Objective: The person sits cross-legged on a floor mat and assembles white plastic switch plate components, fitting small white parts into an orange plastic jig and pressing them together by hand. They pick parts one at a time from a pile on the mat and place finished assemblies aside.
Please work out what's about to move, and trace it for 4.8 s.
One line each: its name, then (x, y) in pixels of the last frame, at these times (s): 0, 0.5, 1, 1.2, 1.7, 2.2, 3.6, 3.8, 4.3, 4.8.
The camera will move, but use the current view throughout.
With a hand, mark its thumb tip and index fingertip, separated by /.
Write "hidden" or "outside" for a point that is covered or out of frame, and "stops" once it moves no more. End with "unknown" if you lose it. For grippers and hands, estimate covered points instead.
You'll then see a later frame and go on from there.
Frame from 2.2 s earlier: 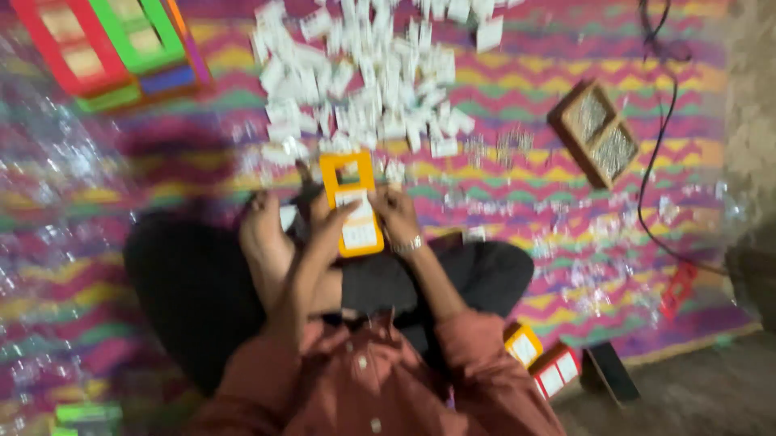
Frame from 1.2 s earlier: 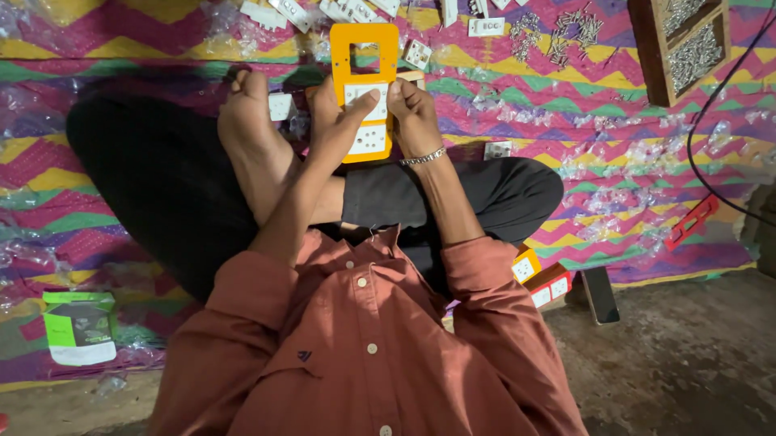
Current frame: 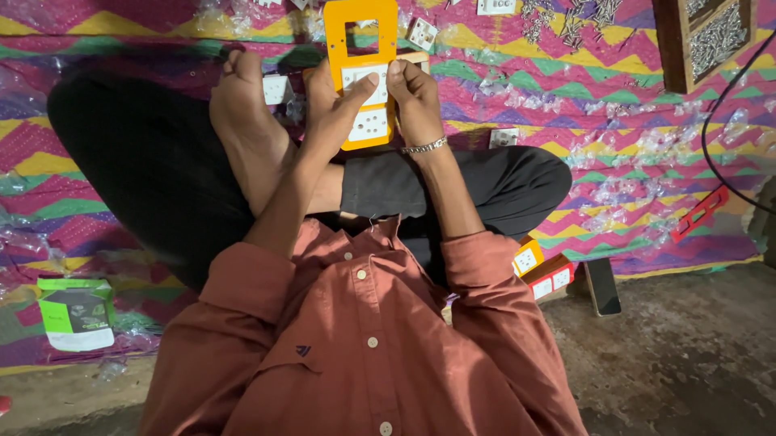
orange switch plate with white sockets: (363, 73) (363, 73) (361, 78) (360, 78) (337, 70) (335, 80) (349, 67) stops
left hand: (375, 78)/(366, 62) (374, 78)/(367, 63) (373, 80)/(364, 67) (374, 80)/(366, 67) (349, 82)/(346, 61) (344, 70)/(341, 49) (351, 42)/(352, 28) (349, 43)/(345, 24) stops
right hand: (395, 64)/(384, 84) (395, 65)/(380, 81) (394, 66)/(380, 88) (393, 67)/(380, 88) (366, 72)/(368, 69) (356, 62)/(360, 61) (362, 47)/(362, 62) (361, 52)/(364, 65) (360, 51)/(377, 69) (367, 48)/(371, 70)

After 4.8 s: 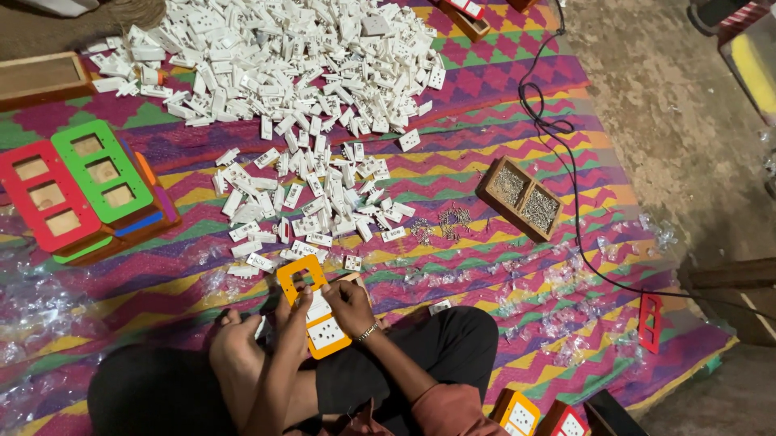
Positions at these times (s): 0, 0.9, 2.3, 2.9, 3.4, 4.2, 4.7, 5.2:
left hand: (309, 289)/(305, 282) (314, 293)/(306, 283) (329, 297)/(319, 287) (321, 298)/(311, 288) (322, 301)/(314, 291) (319, 299)/(313, 289) (325, 304)/(323, 297) (322, 302)/(320, 295)
right hand: (324, 288)/(330, 302) (327, 291)/(326, 302) (342, 292)/(336, 298) (343, 296)/(334, 300) (341, 296)/(336, 301) (328, 284)/(326, 295) stops

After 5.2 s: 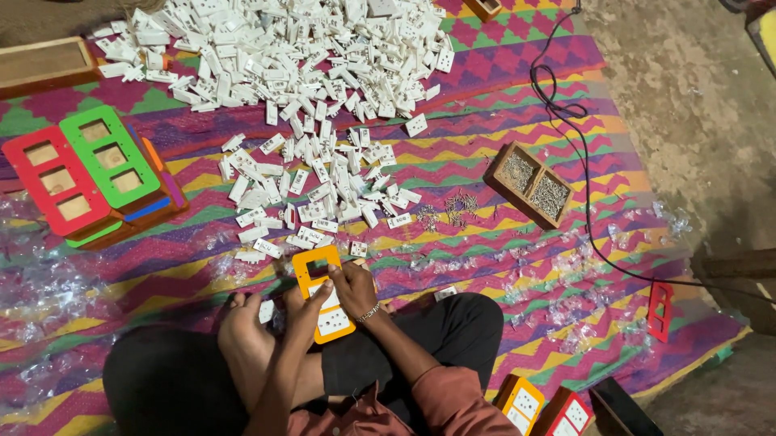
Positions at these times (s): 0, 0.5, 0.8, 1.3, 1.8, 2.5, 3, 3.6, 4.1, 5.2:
left hand: (329, 284)/(327, 277) (328, 284)/(327, 279) (330, 284)/(328, 280) (335, 286)/(331, 277) (336, 285)/(335, 282) (321, 280)/(316, 273) (322, 282)/(314, 275) (327, 286)/(322, 280) (326, 287)/(321, 282) (310, 278)/(314, 276)
right hand: (332, 267)/(341, 282) (333, 267)/(341, 288) (334, 266)/(338, 286) (344, 262)/(331, 278) (342, 264)/(335, 285) (328, 280)/(333, 279) (330, 284)/(335, 282) (333, 290)/(338, 288) (334, 289)/(339, 287) (326, 278)/(331, 291)

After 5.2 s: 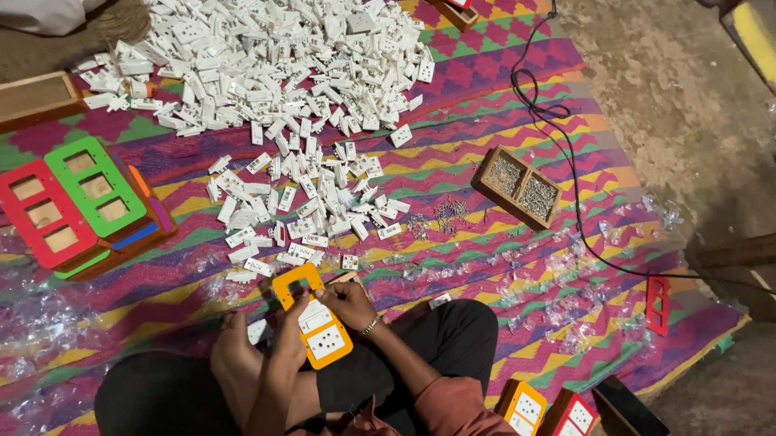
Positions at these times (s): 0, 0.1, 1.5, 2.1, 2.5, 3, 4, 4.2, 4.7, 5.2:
left hand: (304, 294)/(308, 292) (303, 294)/(308, 291) (303, 293)/(321, 300) (302, 292)/(318, 301) (302, 293)/(320, 307) (305, 292)/(321, 302) stops

